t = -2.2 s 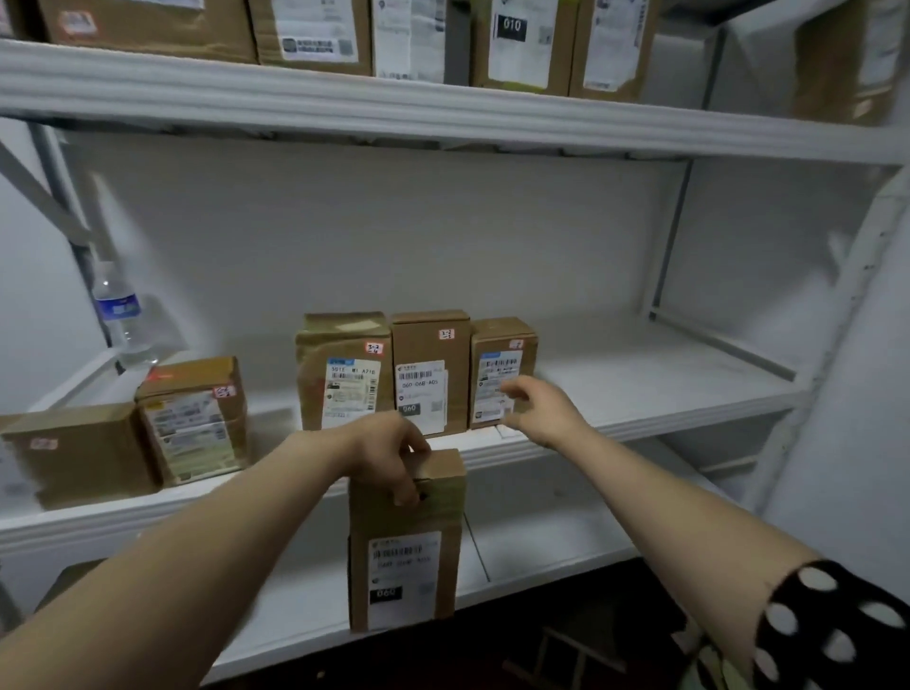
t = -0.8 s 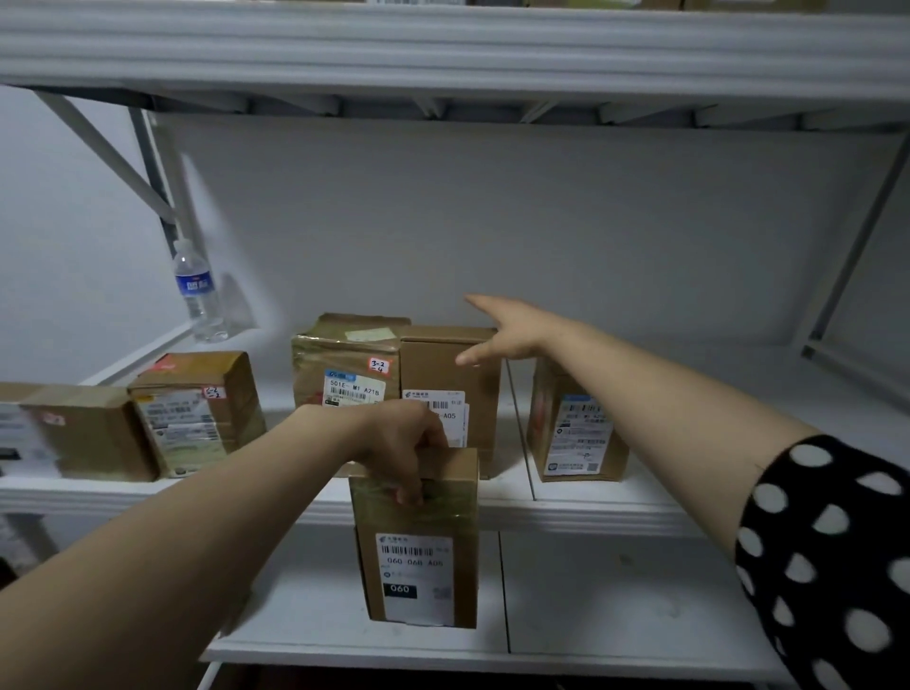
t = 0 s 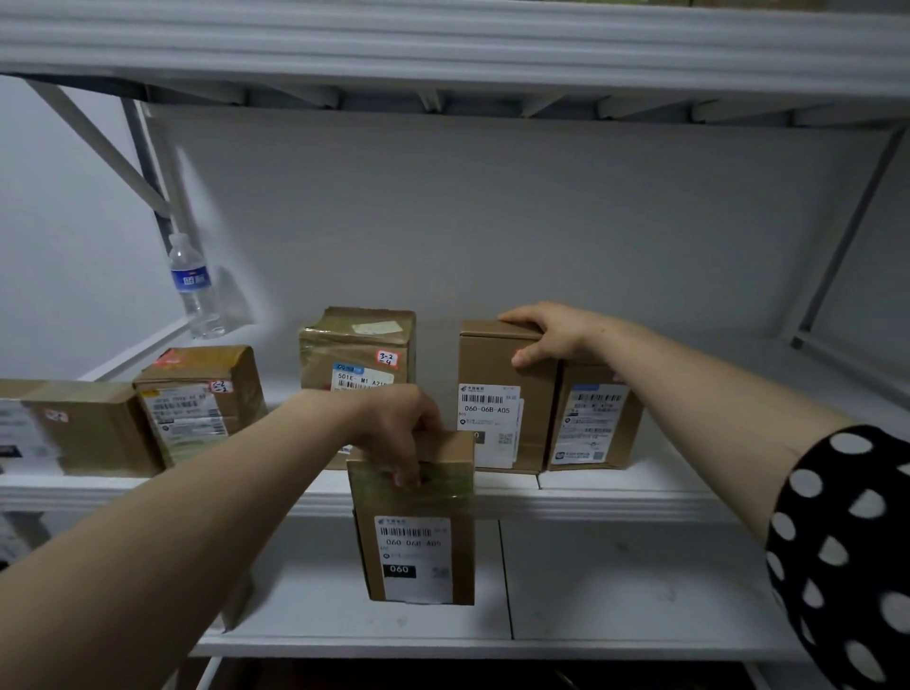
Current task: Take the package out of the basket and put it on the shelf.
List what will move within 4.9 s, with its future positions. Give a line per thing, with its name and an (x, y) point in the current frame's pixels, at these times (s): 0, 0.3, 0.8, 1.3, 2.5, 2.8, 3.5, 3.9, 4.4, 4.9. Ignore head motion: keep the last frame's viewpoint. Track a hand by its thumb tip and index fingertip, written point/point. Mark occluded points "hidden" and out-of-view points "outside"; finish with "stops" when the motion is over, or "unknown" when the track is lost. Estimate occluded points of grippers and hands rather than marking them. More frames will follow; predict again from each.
tall taped cardboard box with 060 label: (414, 522) (386, 519) (298, 532) (284, 498) (284, 402) (292, 402) (294, 403) (294, 404) (294, 404) hidden
wide taped cardboard box with blue and yellow label: (358, 373) (358, 373) (370, 393) (406, 398) stops
left hand: (417, 481)/(442, 438) (386, 475)/(407, 431) (289, 491)/(317, 438) (273, 457)/(301, 402) (266, 360)/(293, 313) (277, 357)/(304, 313) (276, 356)/(300, 302) (262, 352)/(271, 304) (388, 622)/(411, 558) outside
right hand: (511, 364)/(498, 315) (431, 318)/(437, 283) (369, 337)/(366, 332) (405, 342)/(402, 335) (379, 357)/(393, 335) (362, 360)/(391, 335) (353, 375)/(379, 319) (344, 387)/(353, 368) (469, 614)/(473, 587) unknown

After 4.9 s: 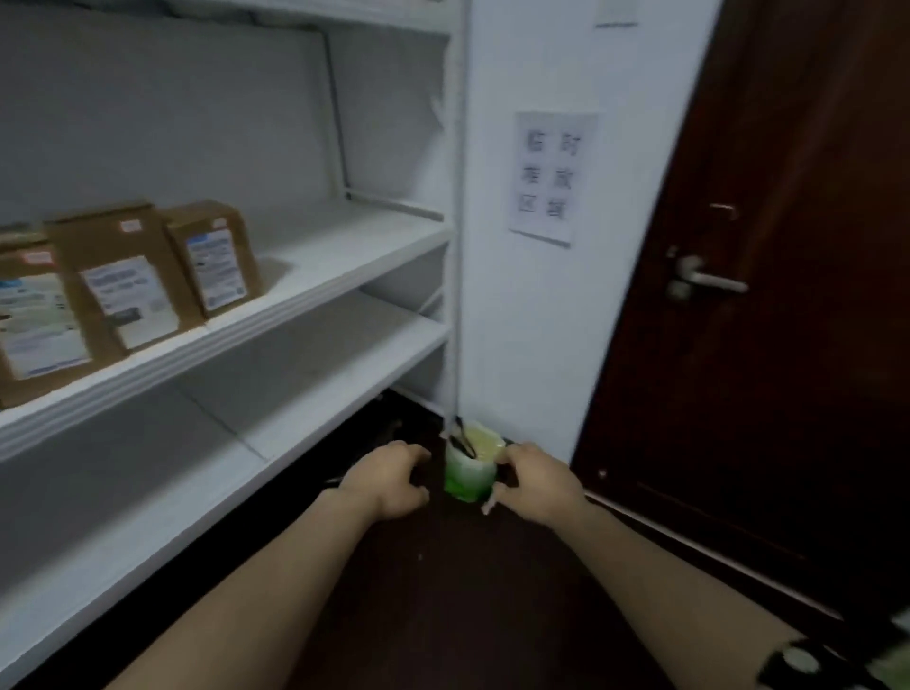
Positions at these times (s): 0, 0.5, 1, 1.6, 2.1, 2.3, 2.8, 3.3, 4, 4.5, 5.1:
left hand: (427, 490)/(430, 446) outside outside outside outside outside outside outside outside outside outside
right hand: (491, 483)/(494, 453) outside unknown

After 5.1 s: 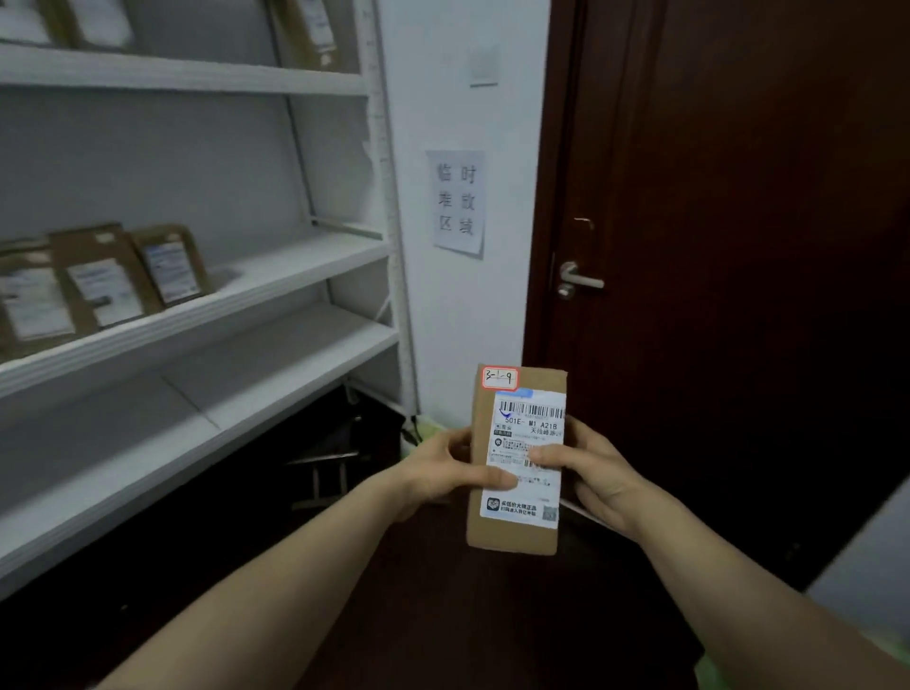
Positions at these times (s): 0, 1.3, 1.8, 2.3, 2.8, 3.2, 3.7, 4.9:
narrow cardboard box with purple print: (518, 458) outside outside (257, 357) (317, 312) (310, 310) (308, 324) (307, 309)
left hand: (512, 483)/(503, 446) outside (13, 474)/(27, 424) (265, 380)/(251, 339) (322, 334)/(303, 313) (314, 328)/(288, 320) (309, 339)/(285, 336) (355, 322)/(348, 326)
right hand: (525, 468)/(526, 419) outside (44, 456)/(74, 414) (280, 374)/(286, 338) (327, 333)/(327, 326) (318, 313)/(316, 315) (313, 321)/(313, 327) (371, 305)/(374, 323)

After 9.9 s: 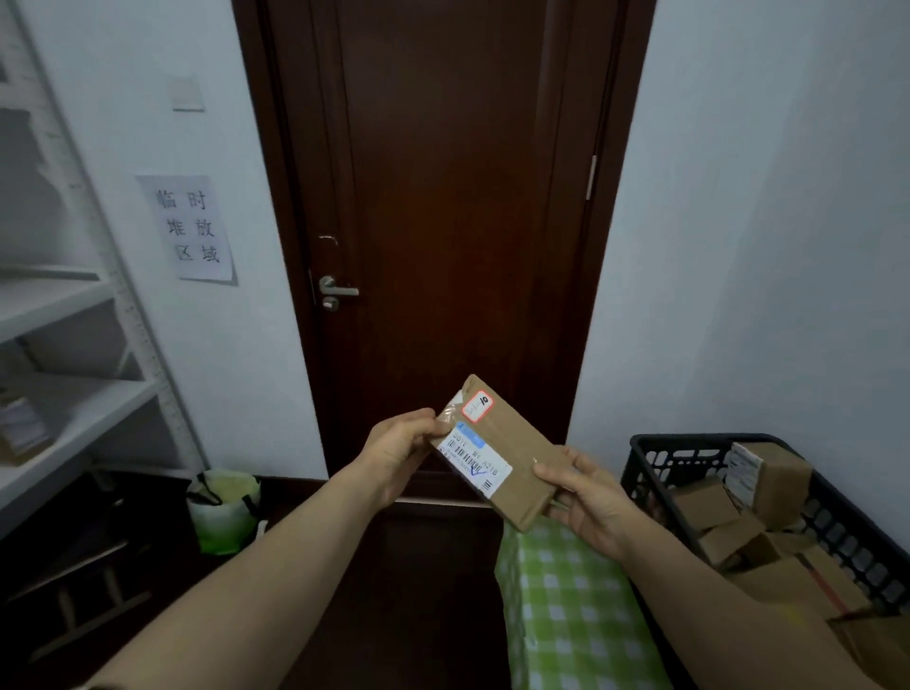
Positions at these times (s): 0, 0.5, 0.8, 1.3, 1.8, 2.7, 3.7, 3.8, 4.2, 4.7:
flat cardboard box with red 10 sticker: (499, 452) (246, 409) (17, 319) outside outside outside outside outside outside outside
left hand: (448, 430)/(442, 434) (231, 407)/(227, 404) (5, 345)/(1, 324) outside outside outside outside outside outside outside
right hand: (531, 475)/(535, 452) (278, 426)/(274, 410) (55, 344)/(60, 320) outside outside outside outside outside outside outside

